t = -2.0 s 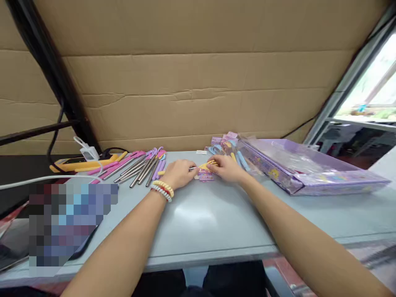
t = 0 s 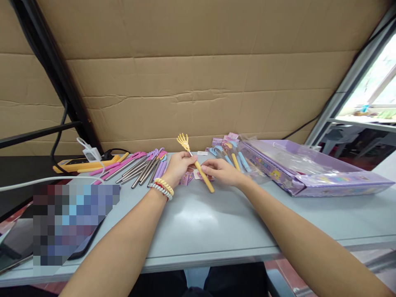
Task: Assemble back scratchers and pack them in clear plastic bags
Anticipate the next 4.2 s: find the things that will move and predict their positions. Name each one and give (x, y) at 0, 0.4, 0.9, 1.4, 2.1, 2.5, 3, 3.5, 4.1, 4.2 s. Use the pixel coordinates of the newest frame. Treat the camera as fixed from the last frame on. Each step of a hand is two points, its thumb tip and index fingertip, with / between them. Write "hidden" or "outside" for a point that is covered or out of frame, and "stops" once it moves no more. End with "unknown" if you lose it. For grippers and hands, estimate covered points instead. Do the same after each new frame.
yellow hand-shaped back scratcher: (196, 163) (200, 161) (207, 161) (204, 163) (192, 159) (190, 160) (190, 160) (191, 160) (174, 150) (174, 149)
long clear plastic bag: hidden hidden hidden hidden hidden hidden hidden (295, 150) (230, 173) (222, 181)
left hand: (200, 156)/(194, 160) (192, 154)/(195, 160) (167, 166)/(164, 164) (164, 165)/(162, 161) (192, 155)/(192, 161) (191, 155)/(191, 163) (191, 156)/(191, 163) (191, 155)/(191, 162) (176, 146)/(178, 152) (175, 146)/(176, 151)
right hand: (201, 168)/(201, 175) (203, 166)/(207, 173) (205, 165)/(208, 167) (203, 168)/(208, 172) (211, 154)/(213, 154) (264, 142)/(272, 138) (276, 157)/(278, 150) (320, 139)/(320, 135) (210, 169)/(195, 167) (205, 177)/(189, 172)

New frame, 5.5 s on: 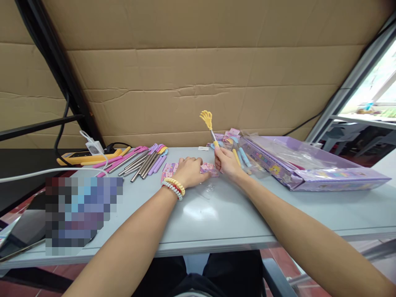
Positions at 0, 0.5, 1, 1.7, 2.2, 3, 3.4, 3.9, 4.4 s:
yellow hand-shaped back scratcher: (215, 141) (218, 141) (220, 140) (253, 126) (226, 139) (210, 146) (228, 140) (233, 145) (230, 145)
long clear plastic bag: (205, 185) (199, 191) (201, 188) (211, 142) (219, 200) (210, 204) (188, 224) (197, 230) (196, 226)
left hand: (211, 174)/(203, 168) (203, 184)/(194, 183) (205, 179)/(192, 177) (187, 154)/(186, 153) (188, 174)/(188, 171) (195, 150)/(194, 155) (203, 164)/(197, 168) (207, 173)/(200, 166) (205, 173)/(201, 162)
right hand: (215, 145)/(219, 156) (217, 146)/(225, 157) (219, 154)/(226, 156) (241, 137)/(246, 145) (218, 153)/(222, 160) (201, 165)/(214, 167) (217, 145)/(221, 157) (222, 145)/(222, 150) (222, 142)/(225, 149)

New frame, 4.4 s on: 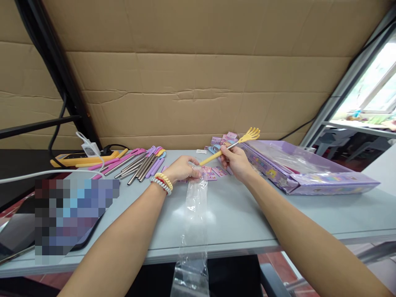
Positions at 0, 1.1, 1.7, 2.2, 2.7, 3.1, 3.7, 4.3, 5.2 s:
yellow hand-shaped back scratcher: (228, 148) (247, 154) (244, 150) (229, 157) (222, 161) (218, 157) (212, 159) (212, 158) (215, 159)
long clear plastic bag: (194, 231) (209, 158) (216, 146) (187, 147) (185, 152) (179, 147) (181, 144) (182, 143) (189, 145)
left hand: (203, 176)/(199, 165) (186, 146)/(190, 150) (205, 152)/(196, 144) (185, 150)/(165, 145) (201, 154)/(200, 159) (188, 145)/(187, 149) (189, 138)/(190, 146) (188, 139)/(192, 145) (206, 148)/(207, 151)
right hand: (219, 146)/(223, 153) (232, 150)/(243, 148) (235, 149)/(238, 144) (213, 158)/(219, 154) (207, 163)/(207, 158) (211, 152)/(211, 165) (208, 160)/(220, 170) (210, 158)/(219, 168) (209, 157)/(212, 149)

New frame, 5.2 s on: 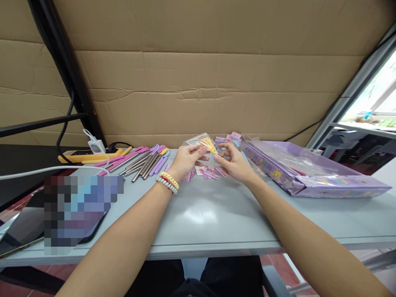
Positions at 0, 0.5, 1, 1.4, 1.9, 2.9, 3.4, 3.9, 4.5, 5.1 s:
yellow hand-shaped back scratcher: (219, 158) (218, 159) (209, 155) (202, 152) (194, 149) (188, 143) (191, 146) (187, 142) (187, 144) (197, 143)
long clear plastic bag: (194, 144) (193, 144) (167, 125) (160, 132) (171, 136) (181, 138) (186, 142) (184, 140) (184, 142) (193, 134)
left hand: (210, 147)/(211, 150) (214, 160)/(215, 167) (214, 153)/(212, 151) (191, 135)/(191, 141) (202, 146)/(199, 148) (209, 151)/(207, 156) (213, 155)/(209, 162) (206, 148)/(205, 156) (205, 153)/(203, 159) (215, 161)/(213, 166)

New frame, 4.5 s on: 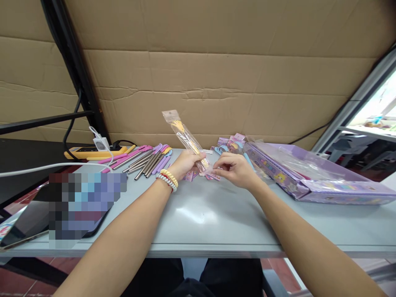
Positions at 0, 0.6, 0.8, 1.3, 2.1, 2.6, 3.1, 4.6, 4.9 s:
yellow hand-shaped back scratcher: (190, 144) (201, 143) (200, 143) (199, 143) (209, 136) (214, 133) (217, 136) (219, 136) (216, 141)
long clear plastic bag: (187, 142) (196, 134) (196, 134) (195, 134) (207, 126) (212, 122) (215, 130) (219, 130) (215, 136)
left hand: (208, 153)/(206, 160) (218, 162)/(215, 167) (217, 163)/(215, 165) (218, 161)/(213, 164) (219, 165)/(217, 152) (219, 161)/(218, 148) (220, 163)/(218, 154) (222, 160)/(218, 155) (224, 162)/(220, 164)
right hand: (211, 171)/(214, 172) (210, 175)/(215, 175) (210, 182)/(213, 179) (211, 176)/(213, 178) (213, 167)/(222, 169) (215, 165)/(225, 164) (216, 162)/(224, 176) (219, 162)/(224, 176) (218, 164)/(222, 179)

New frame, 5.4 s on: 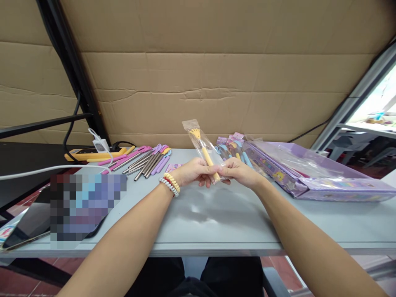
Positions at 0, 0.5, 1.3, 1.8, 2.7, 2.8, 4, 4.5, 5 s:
yellow hand-shaped back scratcher: (205, 153) (203, 153) (198, 145) (177, 139) (179, 139) (179, 139) (197, 145) (201, 147) (204, 153)
long clear plastic bag: (202, 148) (200, 150) (194, 141) (170, 133) (172, 133) (174, 133) (193, 139) (196, 142) (200, 149)
left hand: (223, 168)/(217, 181) (222, 171)/(215, 187) (219, 163)/(211, 174) (200, 152)/(196, 163) (200, 158)/(192, 168) (200, 159)/(193, 169) (212, 170)/(204, 179) (216, 174)/(210, 179) (218, 176)/(204, 182)
right hand: (216, 170)/(216, 184) (214, 172)/(221, 184) (217, 157)/(226, 172) (219, 156)/(225, 168) (214, 175)/(214, 168) (213, 173)/(213, 168) (212, 169)/(210, 170) (211, 169)/(215, 175) (211, 167)/(219, 179)

